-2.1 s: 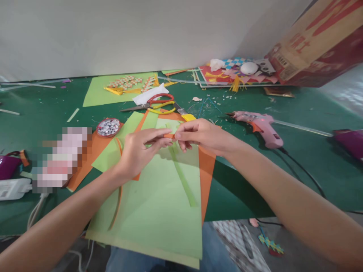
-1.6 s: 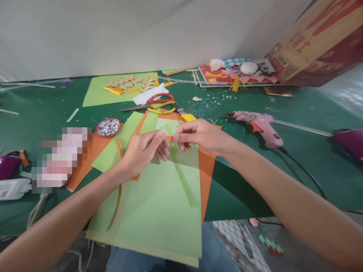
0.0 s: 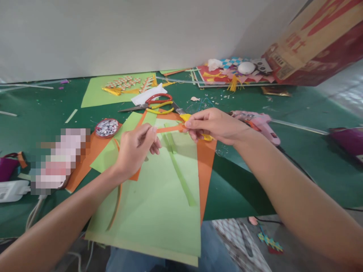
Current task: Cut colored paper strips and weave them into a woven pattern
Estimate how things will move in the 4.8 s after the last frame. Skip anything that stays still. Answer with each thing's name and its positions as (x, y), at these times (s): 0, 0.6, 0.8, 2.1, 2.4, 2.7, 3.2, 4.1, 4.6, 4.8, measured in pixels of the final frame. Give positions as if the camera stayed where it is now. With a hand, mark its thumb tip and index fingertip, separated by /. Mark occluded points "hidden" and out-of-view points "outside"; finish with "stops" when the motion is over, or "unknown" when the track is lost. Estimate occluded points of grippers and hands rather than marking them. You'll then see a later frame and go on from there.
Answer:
folded orange paper strip: (169, 130) (169, 128) (169, 128) (168, 130) (172, 134) (168, 135) (168, 134) (169, 139) (171, 141) (173, 146)
left hand: (157, 127)/(155, 147) (156, 127)/(155, 147) (156, 127)/(156, 146) (155, 128)/(155, 146) (160, 132)/(159, 149) (162, 131)/(160, 149) (169, 135)/(163, 138) (174, 143)/(173, 138) (176, 142)/(172, 142) (173, 142)/(171, 143)
right hand: (181, 125)/(186, 134) (183, 119)/(200, 130) (183, 118)/(201, 129) (183, 115)/(186, 119) (172, 140)/(166, 129) (170, 141)/(164, 137) (170, 138)/(177, 149) (171, 140)/(176, 151) (170, 142)/(176, 155) (168, 140)/(174, 143)

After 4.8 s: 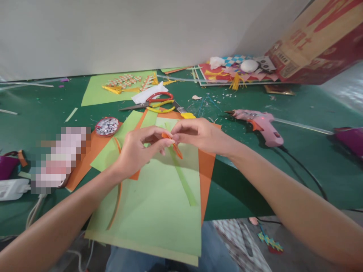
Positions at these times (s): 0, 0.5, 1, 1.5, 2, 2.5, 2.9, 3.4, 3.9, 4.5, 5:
folded orange paper strip: (174, 145) (180, 155) (179, 154) (180, 153) (173, 142) (178, 150) (173, 141) (168, 130) (169, 132) (171, 139) (172, 138)
left hand: (174, 141)/(171, 142) (177, 144)/(171, 150) (178, 146)/(172, 154) (176, 142)/(168, 151) (173, 137)/(166, 144) (181, 144)/(176, 142) (180, 136)/(169, 138) (169, 128)/(160, 126) (164, 133)/(162, 134) (167, 139)/(167, 140) (167, 141)/(167, 146)
right hand: (169, 139)/(175, 142) (173, 139)/(169, 138) (172, 140)/(172, 142) (172, 137)/(174, 140) (166, 148)/(180, 152) (169, 154)/(177, 160) (170, 152)/(176, 158) (177, 134)/(182, 142) (177, 133)/(187, 141) (172, 140)/(189, 146) (172, 139)/(181, 144)

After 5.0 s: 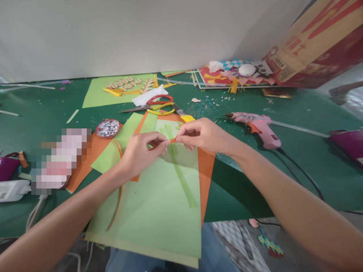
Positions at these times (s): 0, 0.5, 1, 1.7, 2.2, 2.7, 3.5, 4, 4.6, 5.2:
folded orange paper strip: (172, 141) (176, 136) (183, 132) (161, 158) (159, 157) (161, 152) (166, 146) (178, 131) (184, 117) (171, 132)
left hand: (168, 143)/(167, 148) (171, 142)/(168, 152) (170, 136)/(166, 148) (175, 136)/(176, 155) (175, 136)/(177, 154) (178, 135)/(174, 156) (173, 137)/(167, 156) (174, 138)/(166, 157) (153, 124)/(149, 142) (143, 115)/(141, 134)
right hand: (173, 141)/(181, 146) (181, 131)/(187, 139) (192, 112)/(202, 121) (174, 136)/(178, 143) (172, 137)/(178, 144) (172, 138)/(175, 142) (174, 134)/(179, 140) (183, 121)/(189, 128) (200, 104)/(205, 111) (178, 133)/(177, 135)

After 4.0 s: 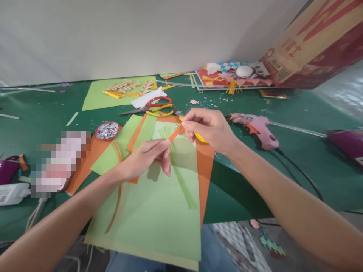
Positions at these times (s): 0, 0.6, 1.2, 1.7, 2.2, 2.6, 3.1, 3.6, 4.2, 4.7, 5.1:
folded orange paper strip: (175, 134) (182, 120) (169, 134) (134, 108) stops
long light green paper strip: (182, 183) (182, 183) (182, 183) (182, 183) (182, 183) (181, 184) (173, 162) (173, 146) (166, 143) (167, 142) (167, 134)
left hand: (172, 140)/(165, 159) (151, 126)/(148, 144) (141, 118)/(140, 137) (140, 118)/(139, 137) (141, 118)/(140, 137) (142, 119)/(141, 138) (170, 141)/(173, 149) (174, 152)/(174, 156) (169, 145)/(168, 148) (172, 141)/(169, 152) (168, 138)/(166, 148)
right hand: (181, 123)/(187, 130) (198, 107)/(202, 113) (176, 135)/(176, 136) (174, 180)/(169, 163) (172, 178)/(173, 167) (172, 176)/(177, 170) (174, 150)/(183, 149) (186, 120)/(191, 126) (180, 123)/(186, 127) (175, 125)/(183, 126) (172, 129)/(172, 126)

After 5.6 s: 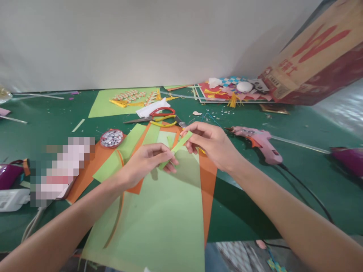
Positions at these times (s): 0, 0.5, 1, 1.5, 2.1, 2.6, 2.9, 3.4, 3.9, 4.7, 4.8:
folded orange paper strip: (176, 138) (176, 138) (176, 138) (176, 138) (176, 138) (168, 153) (164, 161) (157, 173) stops
long light green paper strip: (177, 147) (174, 147) (175, 149) (175, 149) (169, 146) (148, 125) (143, 120) (170, 140) (173, 138) (181, 136) (181, 136)
left hand: (176, 152)/(171, 162) (176, 151)/(172, 160) (180, 153)/(173, 164) (178, 155)/(172, 165) (170, 149)/(170, 160) (148, 131)/(150, 139) (145, 129)/(144, 139) (171, 146)/(168, 157) (172, 147)/(169, 156) (177, 147)/(173, 158) (177, 147)/(172, 157)
right hand: (185, 138)/(182, 136) (168, 154)/(174, 157) (170, 149)/(173, 150) (173, 138)/(176, 143) (162, 119)/(158, 124) unknown

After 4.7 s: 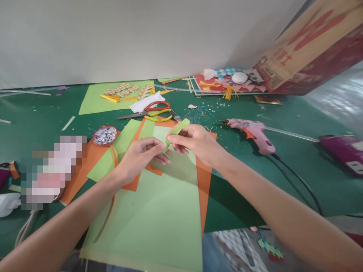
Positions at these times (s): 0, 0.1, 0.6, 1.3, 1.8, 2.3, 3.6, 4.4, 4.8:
long light green paper strip: (175, 131) (176, 131) (177, 133) (176, 131) (178, 132) (176, 129) (172, 128) stops
left hand: (172, 143)/(168, 154) (172, 142)/(167, 153) (173, 144)/(165, 154) (169, 142)/(165, 149) (171, 141)/(164, 149) (171, 143)/(165, 150) (169, 143)/(160, 150) (172, 148)/(167, 156) (172, 147)/(167, 155)
right hand: (164, 138)/(170, 142) (164, 138)/(171, 142) (163, 140)/(171, 147) (163, 142)/(166, 138) (165, 140)/(165, 141) (164, 143)/(168, 142) (166, 140)/(172, 144) (165, 155)/(169, 151) (164, 151)/(166, 149)

